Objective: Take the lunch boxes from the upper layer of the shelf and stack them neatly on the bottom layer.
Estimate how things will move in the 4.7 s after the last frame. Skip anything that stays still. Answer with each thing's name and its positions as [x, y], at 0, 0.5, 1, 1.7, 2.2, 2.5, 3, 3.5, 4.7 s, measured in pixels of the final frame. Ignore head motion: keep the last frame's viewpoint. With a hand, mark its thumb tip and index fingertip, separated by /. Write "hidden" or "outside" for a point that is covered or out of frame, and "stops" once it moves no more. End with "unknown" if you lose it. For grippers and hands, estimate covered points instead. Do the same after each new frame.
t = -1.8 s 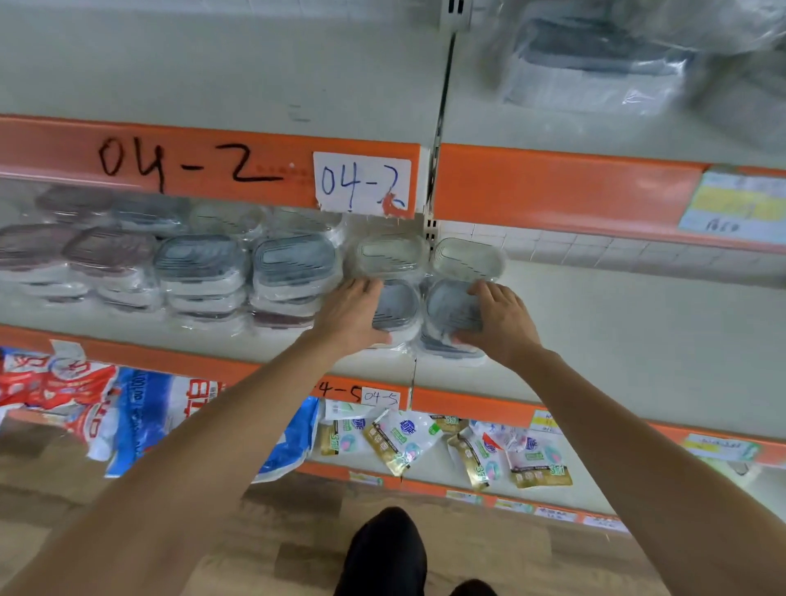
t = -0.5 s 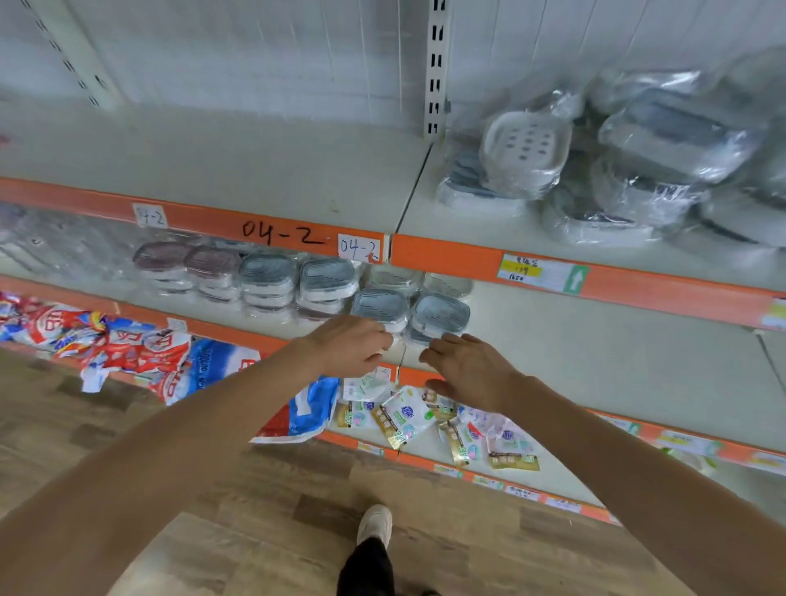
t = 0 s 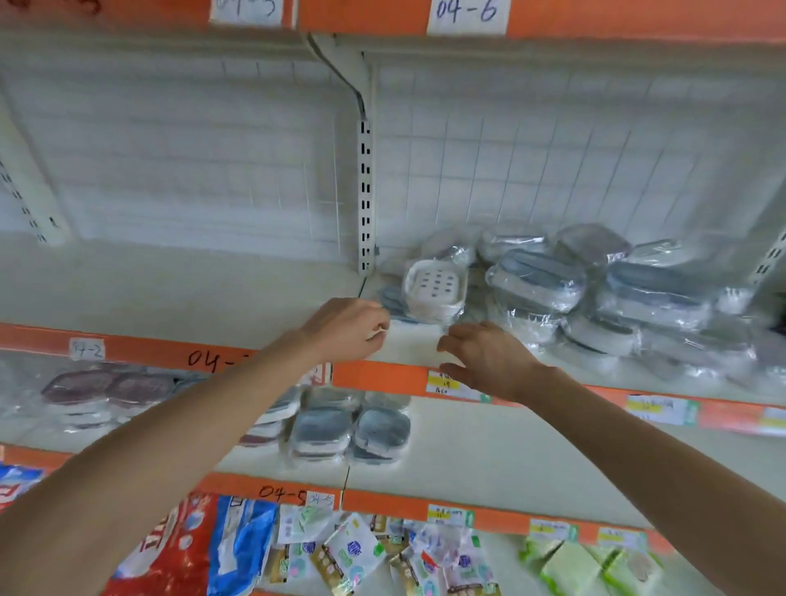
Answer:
grey-green lidded lunch box: [435, 290] [431, 286] [338, 276] [321, 312] [328, 314] [326, 317] [316, 403] [334, 501] [342, 378]
blue-lidded lunch box: [399, 305] [399, 305] [399, 305] [399, 301] [393, 313] [393, 318] [390, 409] [398, 508] [384, 383]
left hand: [385, 327]/[386, 327] [417, 312]/[425, 278] [325, 241]/[320, 262] [284, 309]/[336, 284] [311, 337]/[327, 287] [325, 348]/[317, 300] [316, 460]/[308, 372] [337, 545]/[331, 463] [343, 387]/[348, 366]
right hand: [437, 360]/[433, 339] [450, 281]/[453, 278] [418, 274]/[420, 272] [383, 313]/[398, 291] [376, 332]/[406, 293] [370, 339]/[409, 298] [386, 456]/[405, 381] [395, 563]/[412, 490] [375, 394]/[383, 372]

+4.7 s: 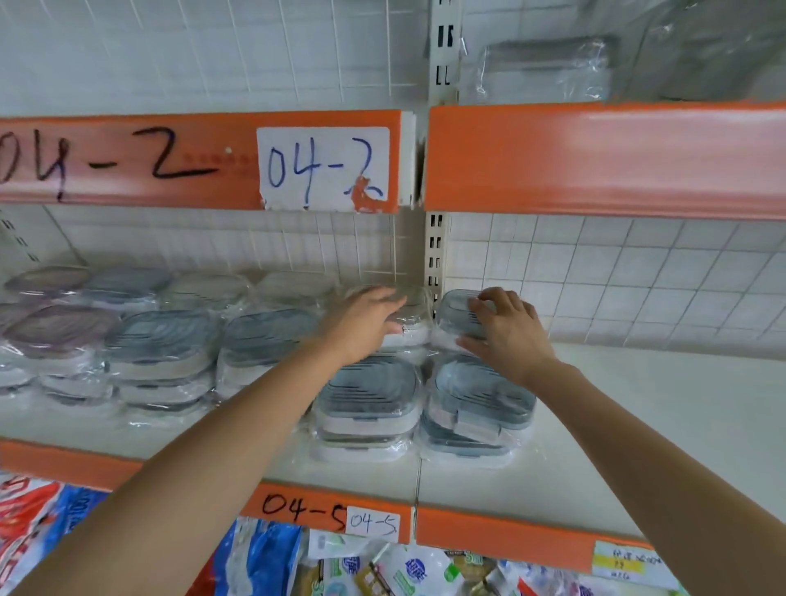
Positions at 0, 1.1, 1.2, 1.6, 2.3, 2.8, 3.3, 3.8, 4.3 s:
blue-lidded lunch box: [469, 318] [498, 311] stops
mauve-lidded lunch box: [544, 71] [544, 71] [544, 71] [544, 71] [553, 75] [516, 50] [527, 89] [384, 106] [366, 88]
pale mauve lunch box: outside outside outside outside outside [632, 5] outside [531, 115] [500, 103]
left hand: [399, 325]/[404, 293] [598, 588]/[554, 558] [698, 562]/[634, 533] outside/[779, 129] [555, 51]/[540, 32] [487, 22]/[468, 21] [502, 80]/[503, 28] [389, 79]/[384, 51] [393, 87]/[340, 6]
right hand: [458, 335]/[467, 300] outside/[661, 536] outside/[746, 536] outside outside outside outside [541, 65]/[557, 25] [482, 59]/outside

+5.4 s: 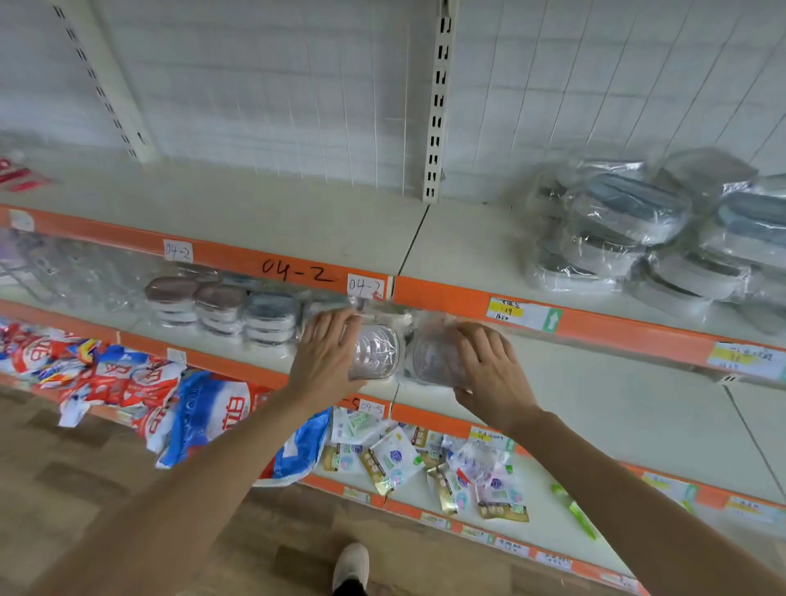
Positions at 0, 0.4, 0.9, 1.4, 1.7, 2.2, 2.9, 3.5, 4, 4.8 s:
mauve-lidded lunch box: [370, 350] [371, 389] [386, 336] [383, 333] stops
pale mauve lunch box: [438, 353] [433, 396] [430, 354] [436, 342] stops
mauve-lidded lunch box: [604, 170] [604, 170] [604, 170] [604, 170] [604, 170] [604, 170] [604, 170] [603, 167] [594, 174] [448, 210]
blue-lidded lunch box: [628, 208] [628, 208] [628, 208] [628, 208] [628, 208] [628, 208] [628, 208] [614, 200] [620, 196] [553, 220]
left hand: [369, 392]/[356, 321] [363, 415]/[358, 364] [391, 355]/[379, 323] [386, 344]/[382, 321] [379, 346]/[382, 320] [404, 387]/[391, 390] [563, 221]/[551, 227] [580, 161]/[575, 156] [618, 175]/[588, 147] [469, 244]/[429, 193]
right hand: [464, 397]/[455, 334] [445, 425]/[440, 374] [435, 367]/[442, 337] [443, 359]/[437, 333] [429, 362]/[436, 336] [464, 426]/[465, 405] [627, 258]/[632, 260] [602, 206]/[636, 193] [607, 206]/[642, 189] [559, 273]/[574, 201]

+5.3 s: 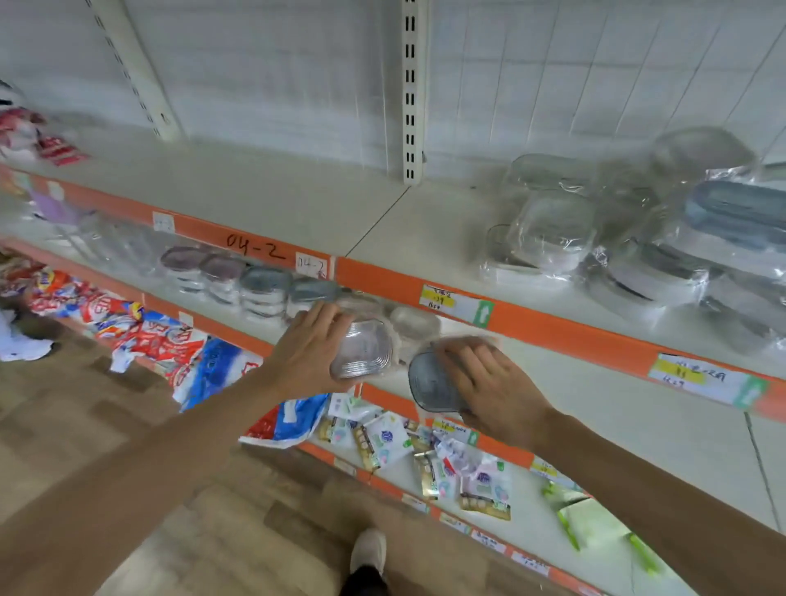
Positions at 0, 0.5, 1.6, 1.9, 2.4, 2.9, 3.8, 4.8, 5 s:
mauve-lidded lunch box: [360, 348] [461, 406] [472, 390] [484, 367] [483, 361] stops
blue-lidded lunch box: [440, 380] [522, 434] [529, 412] [538, 384] [536, 377] stops
grey-green lidded lunch box: [522, 262] [522, 262] [522, 262] [522, 262] [522, 262] [522, 262] [524, 267] [420, 220] [406, 249]
grey-green lidded lunch box: [554, 231] [554, 231] [554, 231] [554, 231] [554, 231] [554, 231] [551, 237] [498, 247] [497, 260]
left hand: [363, 381]/[344, 325] [455, 429]/[456, 385] [462, 392]/[471, 370] [473, 369]/[481, 349] [476, 369]/[486, 349] [438, 415]/[438, 413] [492, 249]/[482, 228] [414, 261]/[393, 202] [395, 293]/[375, 219]
right hand: [467, 422]/[452, 347] [518, 464]/[534, 422] [535, 428]/[529, 398] [543, 397]/[538, 370] [526, 392]/[532, 369] [495, 443]/[499, 417] [521, 220]/[581, 209] [482, 275]/[515, 214] [502, 297]/[506, 222]

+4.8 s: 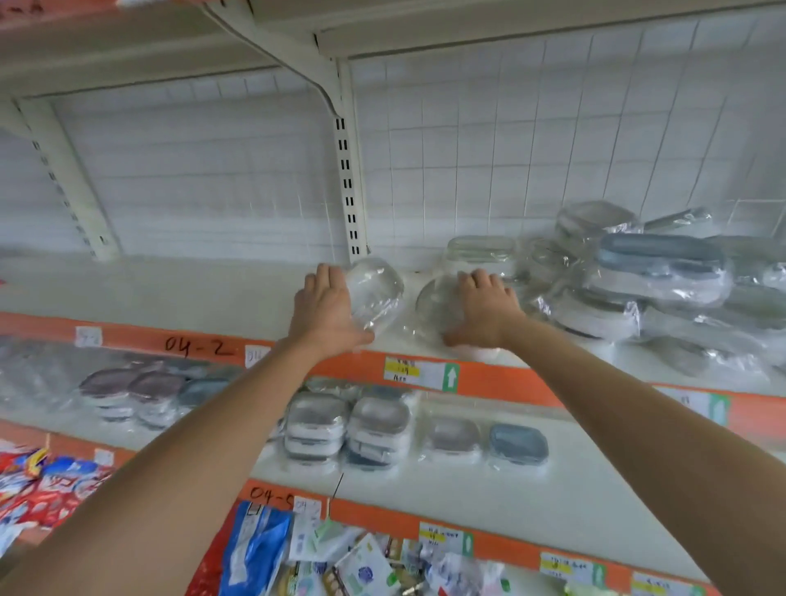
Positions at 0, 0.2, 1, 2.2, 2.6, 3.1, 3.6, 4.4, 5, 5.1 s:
grey-green lidded lunch box: [371, 294] [358, 321] [437, 508] [443, 460] stops
grey-green lidded lunch box: [450, 310] [451, 317] [508, 526] [510, 474] stops
grey-green lidded lunch box: [483, 256] [483, 256] [483, 256] [483, 256] [483, 256] [483, 256] [483, 256] [493, 256] [444, 257] [429, 261]
mauve-lidded lunch box: [596, 222] [596, 222] [596, 222] [596, 222] [596, 222] [596, 222] [596, 222] [584, 218] [509, 207] [499, 209]
left hand: [370, 333]/[343, 278] [355, 362]/[326, 289] [434, 545]/[427, 473] [439, 480]/[445, 442] [427, 494]/[427, 489] [427, 433]/[418, 452] [431, 315]/[428, 317] [493, 282]/[491, 245] [454, 288]/[453, 222] [440, 297]/[439, 222]
right hand: [439, 337]/[458, 278] [464, 351]/[453, 277] [522, 562]/[509, 490] [511, 491]/[501, 458] [489, 507]/[486, 484] [502, 452]/[504, 430] [529, 325]/[527, 298] [554, 233]/[592, 209] [506, 240]/[506, 169] [498, 243]/[498, 165]

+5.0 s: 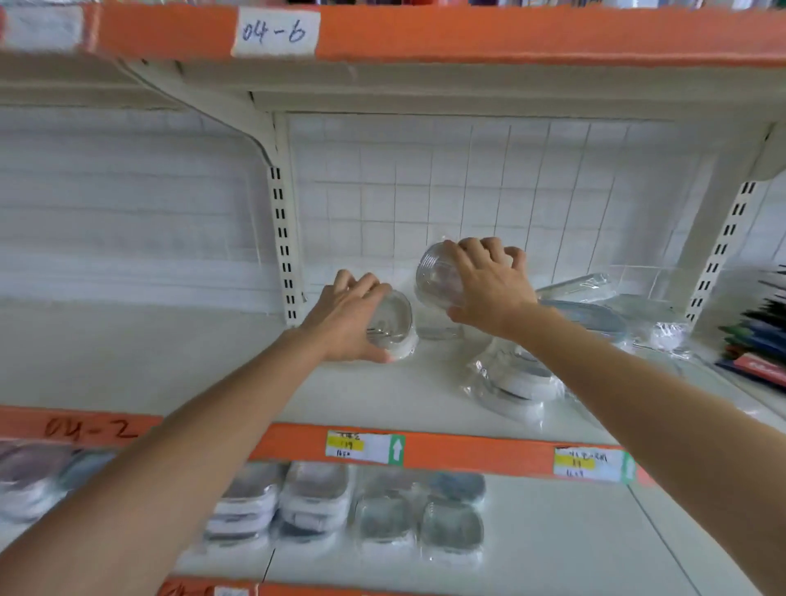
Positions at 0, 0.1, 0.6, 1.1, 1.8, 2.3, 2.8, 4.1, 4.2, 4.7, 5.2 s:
grey-green lidded lunch box: [386, 322] [372, 330] [355, 574] [377, 595] [403, 465] [392, 472] stops
mauve-lidded lunch box: [447, 275] [439, 280] [493, 514] outside [458, 473] [452, 473] [458, 484] stops
grey-lidded white lunch box: [526, 371] [526, 371] [526, 371] [526, 371] [526, 371] [526, 371] [526, 371] [524, 372] [524, 370] [416, 367] [314, 399]
large blue-lidded lunch box: [587, 322] [587, 322] [587, 322] [587, 322] [587, 322] [587, 322] [587, 322] [569, 327] [567, 327] [491, 329] [403, 385]
left hand: [396, 355]/[394, 286] [384, 369]/[381, 290] outside/[366, 496] outside/[384, 541] [413, 496]/[406, 446] [404, 491]/[403, 469] [383, 554]/[389, 539] [571, 375]/[512, 324] [565, 371]/[509, 327] [428, 386]/[403, 332] [334, 415]/[305, 366]
right hand: [445, 306]/[443, 239] [439, 313]/[437, 239] [505, 565]/[479, 450] outside/[506, 552] [458, 490]/[462, 449] [438, 484]/[436, 459] [438, 567]/[435, 531] [555, 343]/[581, 285] [553, 346]/[578, 291] [475, 360]/[501, 295] [389, 415]/[414, 362]

